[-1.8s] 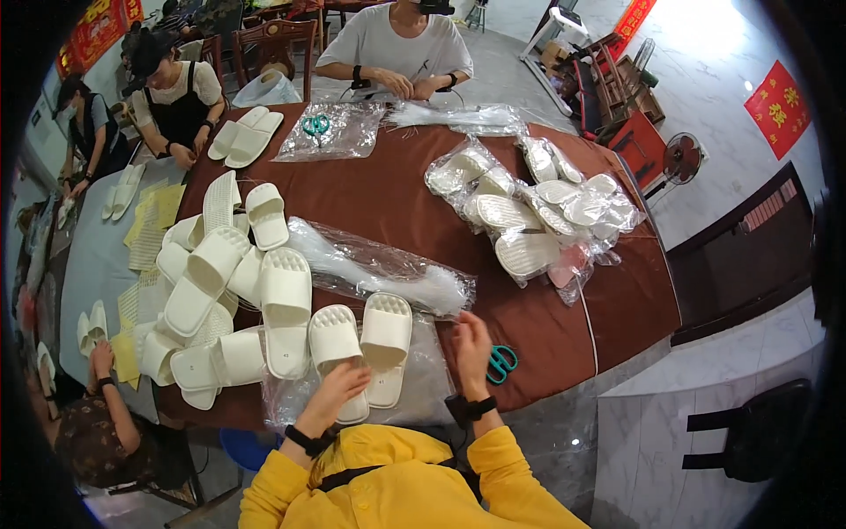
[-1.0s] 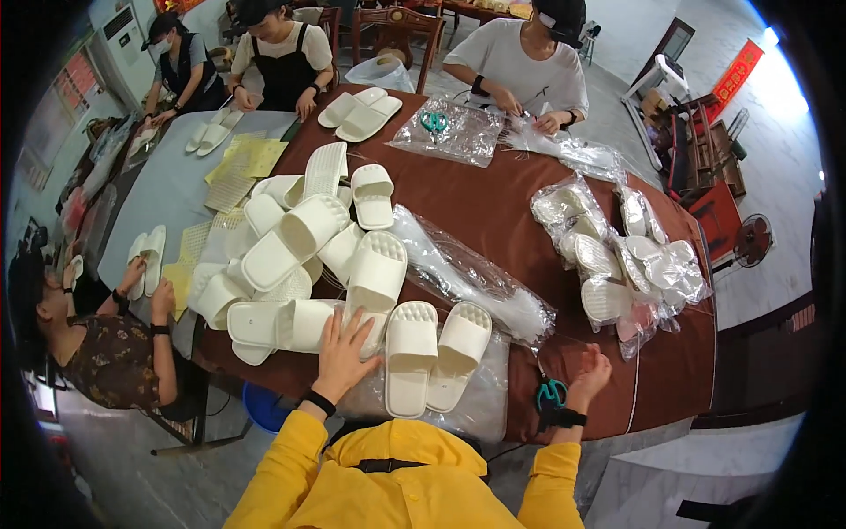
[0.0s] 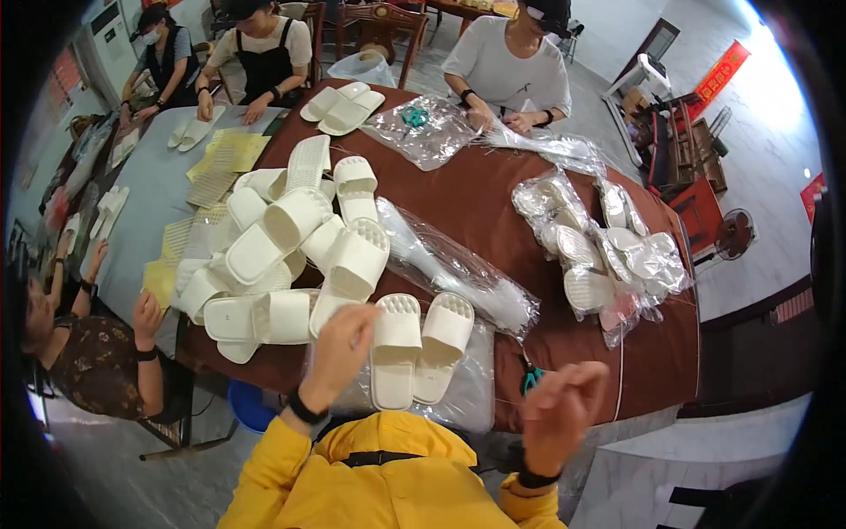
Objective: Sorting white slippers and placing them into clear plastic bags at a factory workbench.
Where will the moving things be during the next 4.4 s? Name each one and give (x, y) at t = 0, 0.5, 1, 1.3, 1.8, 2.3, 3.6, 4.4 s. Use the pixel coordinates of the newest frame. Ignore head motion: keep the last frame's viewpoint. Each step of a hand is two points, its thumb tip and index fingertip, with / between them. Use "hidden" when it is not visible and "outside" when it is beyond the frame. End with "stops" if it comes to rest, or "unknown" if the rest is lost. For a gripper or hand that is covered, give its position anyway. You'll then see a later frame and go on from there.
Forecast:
thin plastic tie: (575, 383) (495, 382) (423, 375) hidden hidden hidden (400, 316) (417, 311)
left hand: (374, 331)/(379, 312) (403, 414)/(405, 409) (392, 413)/(391, 409) (397, 390)/(393, 387) (399, 369)/(394, 367) (406, 367)/(398, 353) (398, 325)/(399, 308) (406, 310)/(407, 304)
right hand: (577, 390)/(579, 377) (574, 377)/(589, 366) (442, 375)/(442, 364) (419, 367)/(435, 343) (469, 342)/(466, 332) (453, 292)/(453, 272) (405, 319)/(407, 315) (428, 311)/(429, 304)

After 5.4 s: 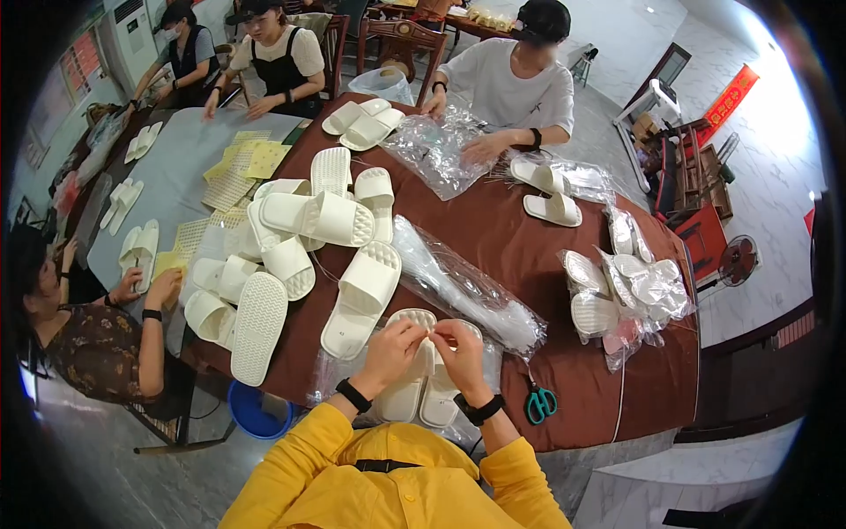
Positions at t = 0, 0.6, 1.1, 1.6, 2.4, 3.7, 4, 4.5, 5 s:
white slipper: (407, 366) (407, 366) (407, 366) (287, 297) (280, 290) stops
white slipper: (448, 374) (448, 374) (448, 374) (324, 247) (296, 232) stops
thin plastic tie: (428, 332) (427, 345) (427, 350) hidden hidden hidden hidden hidden hidden
bagged pair of white slippers: (591, 295) (591, 295) (591, 295) (591, 295) (591, 295) (615, 305) (522, 359) (409, 378) (413, 375)
left hand: (422, 338)/(425, 333) (421, 355)/(422, 351) (423, 356)/(423, 355) (235, 233)/(241, 226) (403, 362)/(406, 329) (393, 395)/(406, 369) (392, 393)/(401, 368) (354, 368)/(359, 355) (369, 379)/(370, 347)
right hand: (432, 335)/(435, 331) (430, 350)/(435, 345) (431, 358)/(431, 349) (488, 376)/(487, 368) (438, 392)/(443, 364) (662, 310)/(664, 277) (618, 372)/(632, 321) (478, 415)/(512, 381) (478, 415)/(482, 376)

